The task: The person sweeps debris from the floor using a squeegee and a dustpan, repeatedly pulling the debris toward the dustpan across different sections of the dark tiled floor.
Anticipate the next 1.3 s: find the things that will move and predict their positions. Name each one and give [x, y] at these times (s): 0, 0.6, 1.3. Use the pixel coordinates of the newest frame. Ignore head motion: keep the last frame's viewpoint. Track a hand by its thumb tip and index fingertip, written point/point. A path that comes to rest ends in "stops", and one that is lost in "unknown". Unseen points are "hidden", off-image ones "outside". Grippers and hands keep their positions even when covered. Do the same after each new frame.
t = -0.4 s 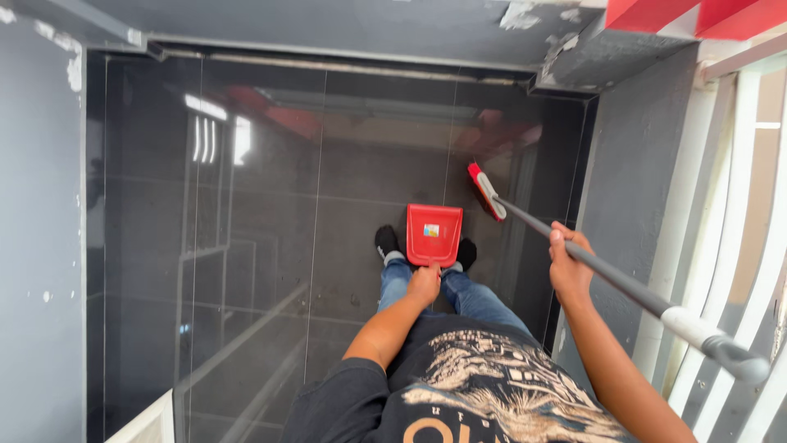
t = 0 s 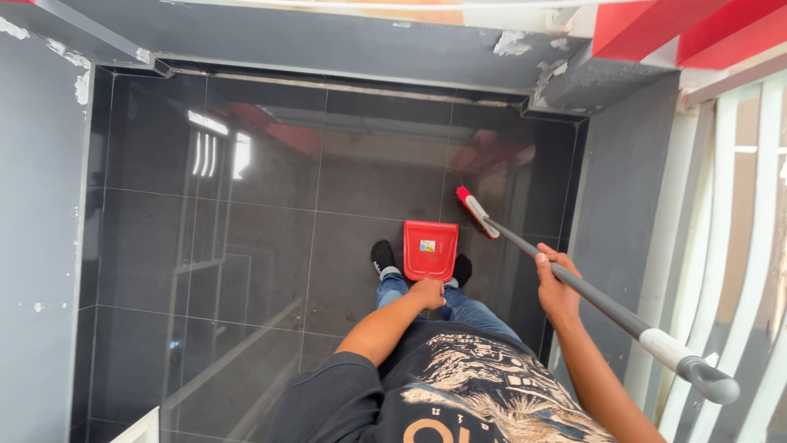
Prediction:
red and white squeegee broom with long gray handle: [542, 258] [421, 213] [354, 137]
red plastic dustpan: [429, 251] [412, 249] [412, 249]
left hand: [446, 303]/[443, 292] [442, 203]/[431, 207] [378, 158]/[374, 140]
right hand: [540, 255]/[538, 261] [481, 283]/[487, 261] [376, 193]/[384, 192]

